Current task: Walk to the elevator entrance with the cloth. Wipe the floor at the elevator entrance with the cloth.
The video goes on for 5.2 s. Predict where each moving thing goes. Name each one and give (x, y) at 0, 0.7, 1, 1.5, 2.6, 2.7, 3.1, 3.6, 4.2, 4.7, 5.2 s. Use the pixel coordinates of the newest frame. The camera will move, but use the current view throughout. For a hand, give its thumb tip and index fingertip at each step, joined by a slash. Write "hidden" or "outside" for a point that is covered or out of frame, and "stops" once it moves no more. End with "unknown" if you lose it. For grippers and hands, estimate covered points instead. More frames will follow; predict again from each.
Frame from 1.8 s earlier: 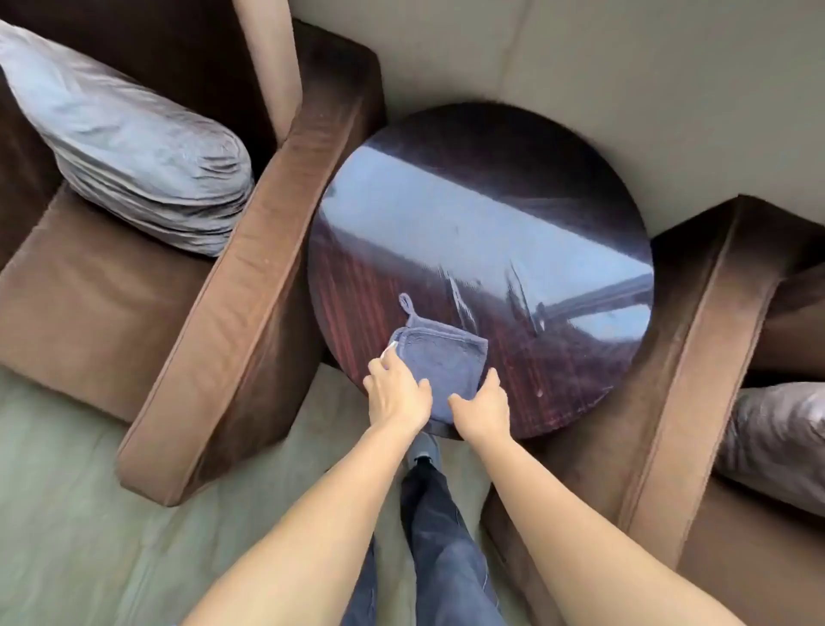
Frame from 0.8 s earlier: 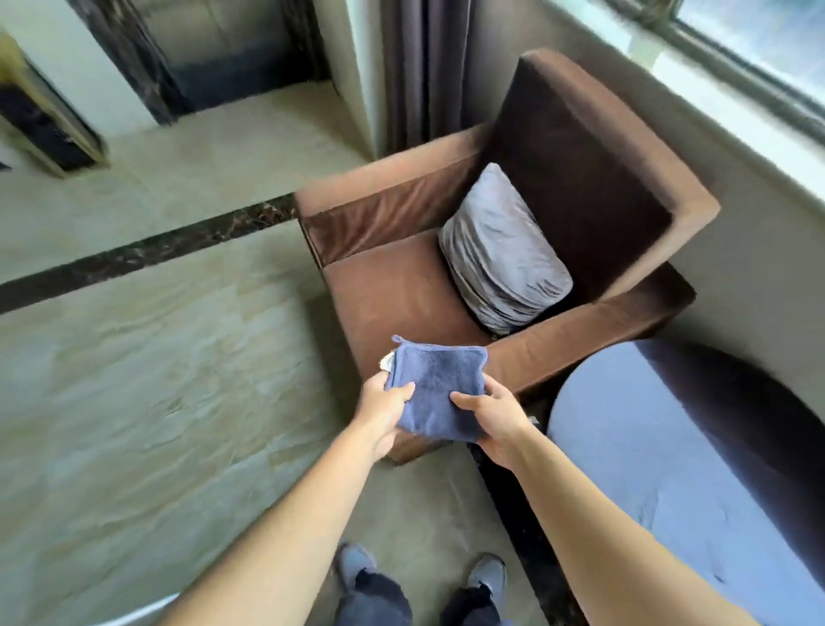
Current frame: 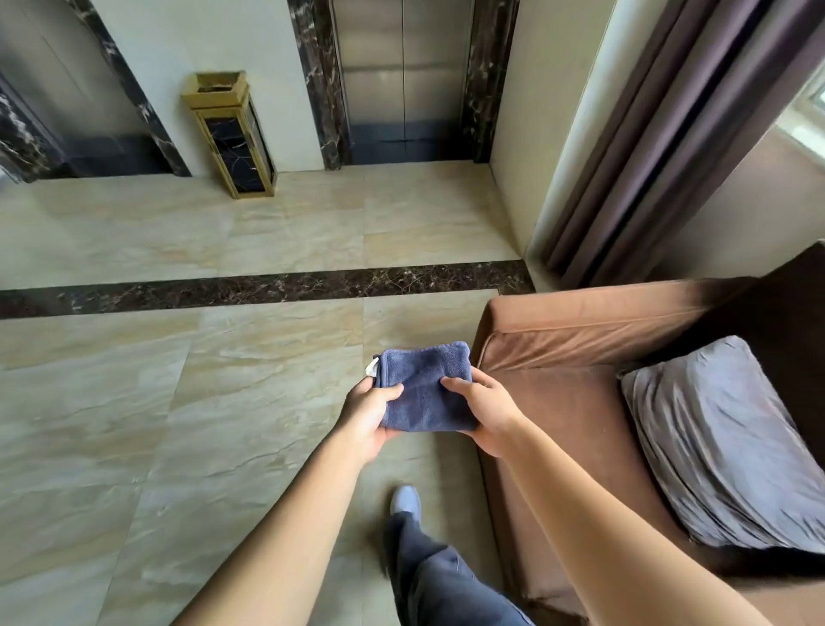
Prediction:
folded blue-gray cloth: (424, 388) (422, 163) (449, 118) (476, 78) (480, 138) (482, 145) (480, 163) (483, 169) (482, 169) (486, 189) (484, 175)
left hand: (404, 390)/(404, 373) (410, 159)/(411, 154) (439, 113)/(440, 110) (465, 76)/(466, 72) (471, 139)/(470, 141) (473, 146)/(471, 147) (476, 165)/(476, 159) (473, 178)/(470, 170) (470, 181)/(463, 180) stops
right hand: (441, 385)/(435, 372) (433, 164)/(433, 163) (459, 121)/(459, 118) (485, 83)/(486, 75) (488, 133)/(483, 138) (489, 142)/(483, 146) (488, 164)/(486, 163) (473, 171)/(476, 166) (473, 172)/(475, 168) (476, 189)/(479, 193) (477, 180)/(478, 175)

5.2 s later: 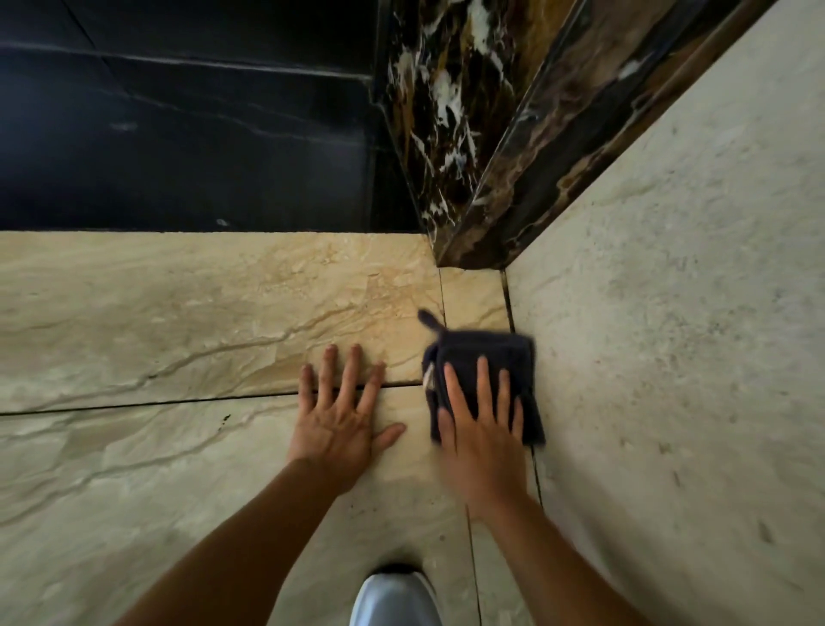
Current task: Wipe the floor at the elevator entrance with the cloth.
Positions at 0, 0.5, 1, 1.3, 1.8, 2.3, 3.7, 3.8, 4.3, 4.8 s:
folded blue-gray cloth: (482, 386) (475, 326) (491, 468) (413, 327) (368, 194) (396, 266) (350, 181) (365, 230) (467, 327) (498, 501)
left hand: (404, 417)/(377, 356) (403, 420)/(378, 357) (401, 414)/(370, 384) (397, 425)/(352, 385) (365, 404)/(337, 305) (356, 335)/(339, 259) (319, 335)/(296, 276) (323, 338)/(307, 287) (399, 433)/(399, 370) (445, 529)/(444, 445)
right hand: (441, 416)/(450, 370) (431, 339)/(445, 299) (436, 478)/(445, 444) (379, 350)/(374, 316) (334, 205)/(346, 172) (365, 291)/(365, 253) (322, 201)/(333, 168) (345, 255)/(348, 217) (443, 350)/(466, 311) (462, 539)/(491, 483)

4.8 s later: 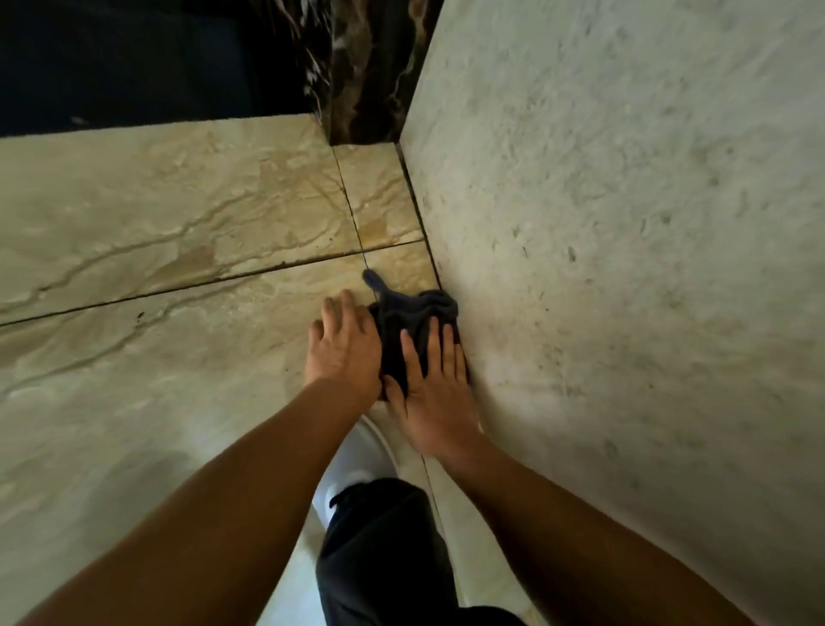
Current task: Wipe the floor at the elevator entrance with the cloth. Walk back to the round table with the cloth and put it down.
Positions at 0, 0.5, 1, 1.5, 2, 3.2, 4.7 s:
folded blue-gray cloth: (418, 342) (415, 347) (379, 323) hidden hidden hidden hidden
left hand: (376, 373)/(363, 306) (392, 360)/(363, 337) (380, 307)/(381, 307) unknown
right hand: (391, 378)/(410, 331) (389, 372)/(412, 325) (381, 310)/(411, 301) unknown

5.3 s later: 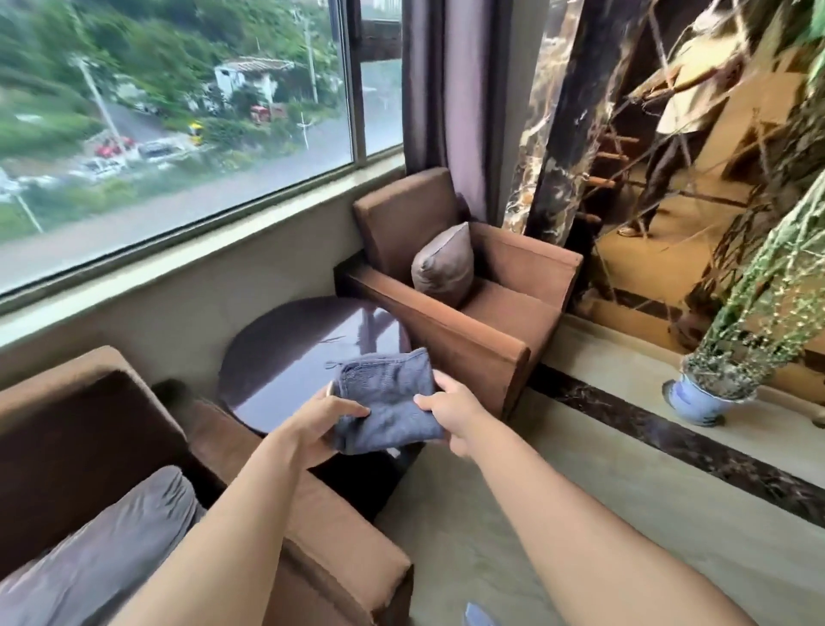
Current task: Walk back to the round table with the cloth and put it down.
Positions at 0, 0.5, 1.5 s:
folded blue-gray cloth: (384, 401) (321, 332) (342, 354)
left hand: (369, 417)/(372, 391) (311, 340)/(307, 319) (329, 357)/(318, 357)
right hand: (415, 402)/(411, 378) (340, 328)/(330, 318) (355, 342)/(345, 344)

